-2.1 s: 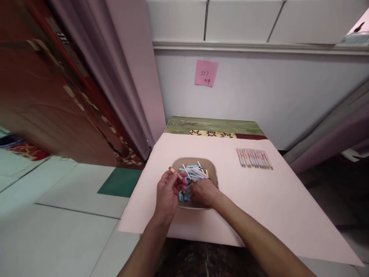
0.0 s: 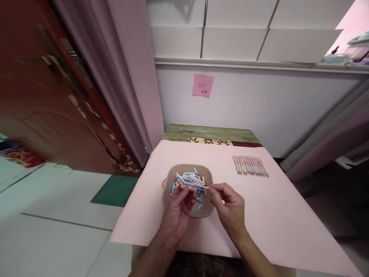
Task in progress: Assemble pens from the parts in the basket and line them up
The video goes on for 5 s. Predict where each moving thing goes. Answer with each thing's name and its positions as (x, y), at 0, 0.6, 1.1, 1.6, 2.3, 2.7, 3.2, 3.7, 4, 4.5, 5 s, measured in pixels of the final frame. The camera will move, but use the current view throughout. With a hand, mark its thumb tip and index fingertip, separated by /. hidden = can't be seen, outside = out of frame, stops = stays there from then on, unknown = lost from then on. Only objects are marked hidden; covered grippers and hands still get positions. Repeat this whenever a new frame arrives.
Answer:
peach pen barrel with brown end: (187, 188) (182, 186) (171, 184) (170, 185) (188, 190) (190, 192) (176, 185) (171, 184) (171, 184) (189, 190) (194, 191)
left hand: (189, 188)/(187, 186) (181, 186)/(183, 185) (170, 186)/(171, 184) (168, 186)/(169, 184) (189, 189)/(188, 187) (193, 192)/(190, 190) (172, 185)/(174, 184) (168, 185)/(170, 184) (169, 185)/(170, 183) (188, 189)/(189, 188) (191, 189)/(192, 188)
right hand: (211, 190)/(209, 190) (213, 191)/(208, 189) (193, 195)/(193, 198) unknown

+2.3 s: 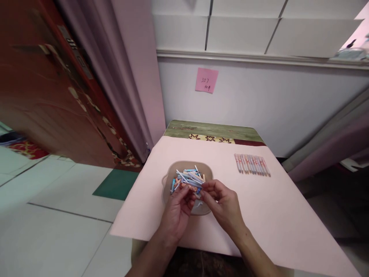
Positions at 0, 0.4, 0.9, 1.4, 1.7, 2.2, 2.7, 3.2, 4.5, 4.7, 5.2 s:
peach pen barrel with brown end: (188, 188) (190, 189) (176, 182) (171, 180) (171, 181) (189, 187) (194, 189) (182, 170) (173, 170) (173, 164) (178, 164)
left hand: (189, 186)/(188, 184) (193, 190)/(190, 188) (172, 181)/(174, 180) (168, 182)/(169, 180) (169, 182)/(170, 180) (188, 186)/(189, 185) (191, 186)/(192, 185) (181, 171)/(182, 169) (173, 169)/(175, 169) (173, 164)/(174, 164) (178, 163)/(177, 164)
right hand: (201, 192)/(201, 189) (200, 194)/(200, 190) (193, 189)/(191, 190) (185, 200)/(183, 199) (192, 195)/(190, 195) (198, 189)/(196, 189) (207, 188)/(204, 182) (211, 184)/(210, 187) (204, 176)/(202, 177) (204, 172)/(203, 173) (200, 169)/(197, 169)

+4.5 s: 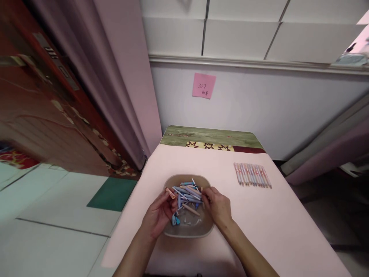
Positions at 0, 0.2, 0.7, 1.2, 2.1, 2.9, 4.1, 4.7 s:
peach pen barrel with brown end: (171, 193) (170, 186) (176, 184) (177, 185) (164, 184) (159, 184) (171, 187) (169, 184)
pale peach pen barrel half: hidden hidden hidden hidden (207, 178) (196, 182) (194, 188) (197, 178)
left hand: (170, 193)/(172, 192) (170, 186)/(171, 187) (176, 183)/(175, 184) (177, 184)/(177, 184) (165, 184)/(165, 181) (160, 182)/(161, 185) (172, 188)/(174, 187) (169, 185)/(171, 183)
right hand: (205, 195)/(202, 195) (204, 190)/(203, 190) (200, 187)/(197, 186) (199, 188)/(198, 189) (208, 182)/(204, 179) (199, 187)/(198, 186) (201, 192)/(199, 189) (203, 185)/(198, 184)

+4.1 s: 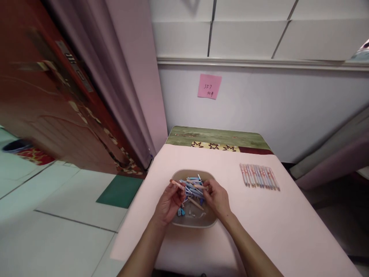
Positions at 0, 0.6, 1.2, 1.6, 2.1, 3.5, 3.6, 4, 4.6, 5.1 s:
peach pen barrel with brown end: (177, 185) (175, 182) (174, 181) (173, 181) (182, 194) (172, 178) (175, 179) (178, 179) (185, 183) (189, 187)
pale peach pen barrel half: (199, 187) (202, 177) (204, 185) hidden hidden (203, 200) (204, 200) (203, 200) (204, 201) (210, 196)
thin white pen refill: hidden hidden hidden hidden (193, 204) (188, 187) (189, 187) (191, 189) (196, 193) (203, 185)
left hand: (178, 185)/(179, 184) (175, 182)/(177, 180) (175, 181)/(175, 181) (173, 182)/(176, 180) (181, 193)/(182, 189) (173, 178)/(173, 177) (174, 178)/(175, 177) (178, 179)/(179, 177) (184, 181)/(186, 179) (192, 186)/(193, 186)
right hand: (207, 190)/(205, 187) (208, 184)/(203, 183) (203, 186)/(202, 183) (192, 193)/(196, 193) (200, 206)/(201, 210) (211, 207)/(206, 209) (211, 207)/(205, 208) (210, 207)/(205, 209) (208, 207)/(205, 206) (213, 204)/(209, 201)

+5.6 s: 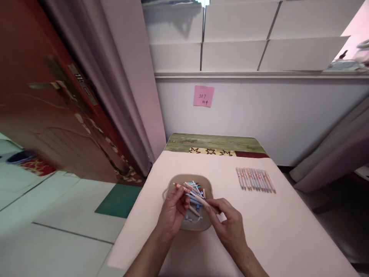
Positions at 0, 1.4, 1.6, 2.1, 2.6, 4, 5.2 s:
peach pen barrel with brown end: (183, 189) (185, 192) (183, 190) (185, 191) (187, 193) (186, 212) (216, 197)
pale peach pen barrel half: (202, 202) (203, 204) (202, 204) (203, 207) (202, 207) (199, 230) (222, 215)
left hand: (185, 187)/(186, 189) (192, 194)/(189, 190) (190, 193)/(188, 189) (190, 194)/(189, 188) (191, 196)/(190, 190) (193, 217)/(194, 217) (195, 197)/(195, 198)
right hand: (210, 209)/(206, 205) (206, 209)/(205, 200) (206, 211)/(206, 209) (203, 212)/(205, 209) (203, 212)/(206, 212) (197, 236)/(199, 231) (224, 222)/(220, 223)

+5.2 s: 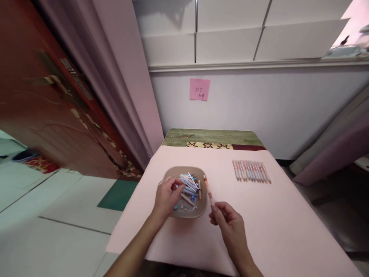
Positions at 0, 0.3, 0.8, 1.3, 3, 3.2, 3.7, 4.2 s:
peach pen barrel with brown end: (207, 185) (216, 187) (223, 188) (222, 191) (193, 215) (216, 200) (279, 193) (275, 191)
pale peach pen barrel half: (212, 202) (220, 202) (228, 205) (228, 209) (200, 227) (220, 215) (285, 204) (281, 202)
small brown pen topper: hidden hidden hidden hidden (189, 208) (213, 188) (276, 185) (272, 184)
left hand: (187, 186)/(187, 187) (196, 178)/(198, 182) (205, 178)/(202, 173) unknown
right hand: (213, 208)/(210, 210) (223, 207)/(219, 210) (230, 209)/(226, 212) (231, 212)/(226, 217) (200, 233)/(202, 236) (224, 222)/(223, 222) (292, 210)/(288, 211) (287, 207)/(286, 209)

